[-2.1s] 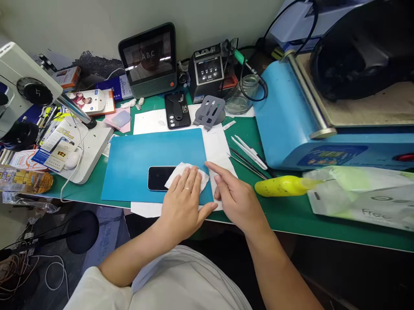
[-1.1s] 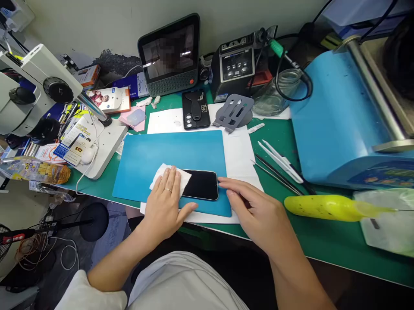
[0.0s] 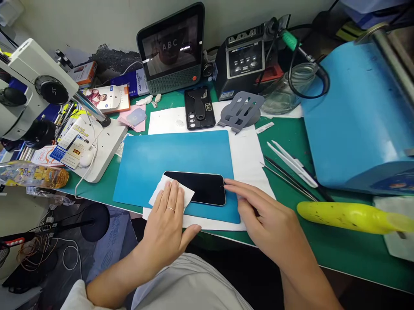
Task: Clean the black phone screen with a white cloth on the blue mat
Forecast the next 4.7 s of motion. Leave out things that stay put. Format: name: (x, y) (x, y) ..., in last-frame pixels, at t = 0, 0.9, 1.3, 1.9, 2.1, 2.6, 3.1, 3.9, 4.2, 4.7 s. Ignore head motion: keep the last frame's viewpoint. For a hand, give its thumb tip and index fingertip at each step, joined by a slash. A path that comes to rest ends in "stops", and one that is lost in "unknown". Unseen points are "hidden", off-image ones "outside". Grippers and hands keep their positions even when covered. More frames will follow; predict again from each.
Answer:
white cleaning cloth: (171, 189) (208, 184) (209, 186) (171, 181) (174, 184) (167, 175) (185, 177) (198, 189) (194, 193) (194, 179)
left hand: (200, 222)/(185, 185) (245, 234)/(227, 187) (242, 229)/(227, 188) (197, 218)/(185, 183) (201, 217)/(188, 182) (194, 205)/(178, 176) (223, 209)/(199, 175) (229, 232)/(214, 192) (228, 243)/(212, 200) (223, 215)/(207, 178)
right hand: (240, 198)/(222, 188) (247, 188)/(244, 167) (243, 190)/(231, 176) (232, 192)/(223, 179) (230, 193)/(222, 179) (239, 193)/(224, 179) (242, 195)/(223, 177) (244, 194)/(224, 175) (243, 194)/(224, 176) (242, 196)/(223, 179)

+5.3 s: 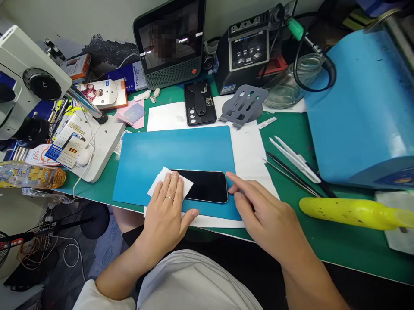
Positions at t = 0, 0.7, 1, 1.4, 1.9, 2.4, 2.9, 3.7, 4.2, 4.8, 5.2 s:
white cleaning cloth: (169, 179) (204, 176) (206, 177) (205, 187) (204, 174) (165, 182) (168, 192) (203, 173) (169, 182) (207, 188) (199, 174)
left hand: (196, 209)/(184, 178) (246, 214)/(229, 177) (248, 218)/(231, 179) (237, 236)/(224, 194) (235, 214)/(220, 175) (186, 209)/(180, 177) (193, 226)/(187, 193) (244, 218)/(219, 173) (187, 211)/(179, 179) (243, 234)/(222, 190) (233, 217)/(213, 174)
right hand: (239, 194)/(224, 174) (240, 192)/(226, 177) (240, 191)/(228, 174) (244, 188)/(231, 168) (246, 188)/(231, 170) (239, 192)/(225, 174) (239, 191)/(224, 171) (247, 187)/(233, 168) (239, 192)/(227, 173) (246, 189)/(233, 168) (248, 190)/(234, 170)

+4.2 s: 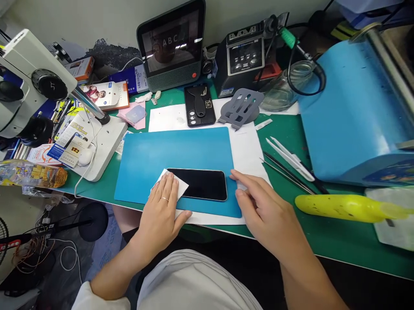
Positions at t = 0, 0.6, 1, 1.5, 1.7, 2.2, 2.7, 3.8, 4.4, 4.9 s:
white cleaning cloth: (171, 181) (208, 187) (200, 173) (167, 178) (168, 185) (205, 180) (211, 179) (173, 180) (213, 174) (174, 181)
left hand: (189, 210)/(180, 178) (243, 231)/(223, 189) (234, 214)/(213, 173) (185, 211)/(180, 177) (189, 219)/(182, 184) (246, 229)/(222, 183) (252, 237)/(230, 185) (191, 210)/(186, 178) (245, 217)/(226, 177) (196, 213)/(188, 181)
right hand: (239, 190)/(227, 172) (245, 187)/(232, 167) (248, 188)/(234, 169) (242, 190)/(228, 171) (242, 189)/(227, 171) (243, 190)/(228, 170) (245, 189)/(230, 170) (241, 190)/(225, 172) stops

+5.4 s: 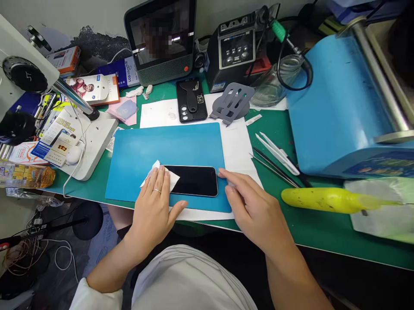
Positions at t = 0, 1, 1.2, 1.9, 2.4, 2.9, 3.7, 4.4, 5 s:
white cleaning cloth: (160, 173) (205, 180) (191, 184) (155, 189) (162, 174) (200, 168) (150, 185) (152, 175) (153, 174)
left hand: (184, 205)/(171, 172) (244, 239)/(221, 186) (220, 234)/(202, 187) (181, 221)/(168, 185) (190, 201)/(173, 171) (235, 205)/(215, 168) (144, 183)/(157, 181) (167, 194)/(162, 166) (164, 192)/(164, 168)
right hand: (228, 187)/(215, 170) (234, 184)/(221, 166) (233, 184)/(221, 166) (227, 187)/(218, 168) (225, 187)/(218, 170) (230, 184)/(223, 166) (186, 193)/(179, 179) (164, 188)/(164, 186) (170, 184)/(167, 186)

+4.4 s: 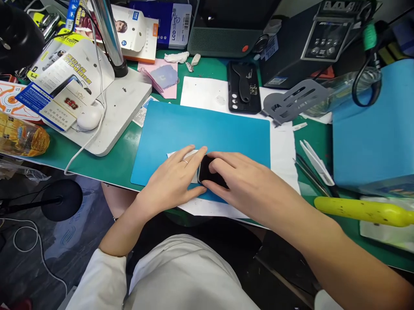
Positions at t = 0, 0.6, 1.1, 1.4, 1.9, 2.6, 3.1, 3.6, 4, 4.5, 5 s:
white cleaning cloth: (190, 160) (191, 159) (190, 161) (189, 159) (189, 162) (187, 166) (189, 172) (187, 162) (204, 159) (206, 157) (215, 142)
clear glass screen protector: hidden hidden hidden hidden (230, 178) (228, 176) (236, 147) (230, 141) stops
left hand: (205, 185)/(211, 151) (204, 182)/(211, 155) (200, 183)/(209, 158) (201, 182)/(208, 159) (202, 180)/(206, 161) (206, 181)/(210, 156) (216, 143)/(203, 152) (185, 160)/(183, 154) (199, 153)/(198, 152) (201, 159)/(205, 156) (210, 149)/(214, 146)
right hand: (207, 178)/(208, 175) (215, 174)/(209, 175) (210, 176)/(207, 178) (212, 175)/(208, 175) (213, 177)/(208, 173) (213, 174)/(211, 163) (215, 128)/(219, 130) (306, 175)/(289, 168) (291, 182)/(284, 182) (291, 183)/(283, 182) (285, 183)/(279, 184)

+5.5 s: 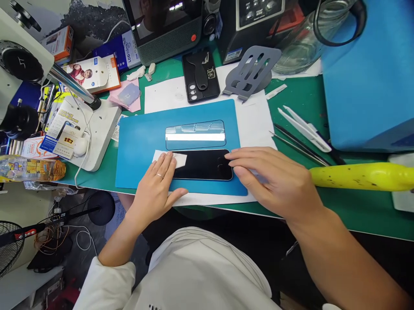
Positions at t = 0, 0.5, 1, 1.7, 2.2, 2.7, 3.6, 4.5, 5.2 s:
white cleaning cloth: (170, 158) (175, 162) (178, 175) (172, 172) (171, 156) (191, 168) (196, 166) (215, 163) (169, 162)
left hand: (185, 187)/(181, 156) (195, 193)/(184, 158) (199, 206)/(188, 171) (191, 201)/(181, 170) (190, 183)/(179, 156) (210, 200)/(196, 166) (219, 202)/(208, 166) (248, 200)/(228, 162) (180, 187)/(179, 160)
right hand: (234, 170)/(225, 171) (236, 173)/(229, 174) (238, 174)/(231, 175) (234, 172)/(226, 169) (234, 171)/(227, 170) (236, 172)/(225, 169) (243, 165)/(228, 160) (247, 164)/(232, 158) (249, 164)/(231, 156)

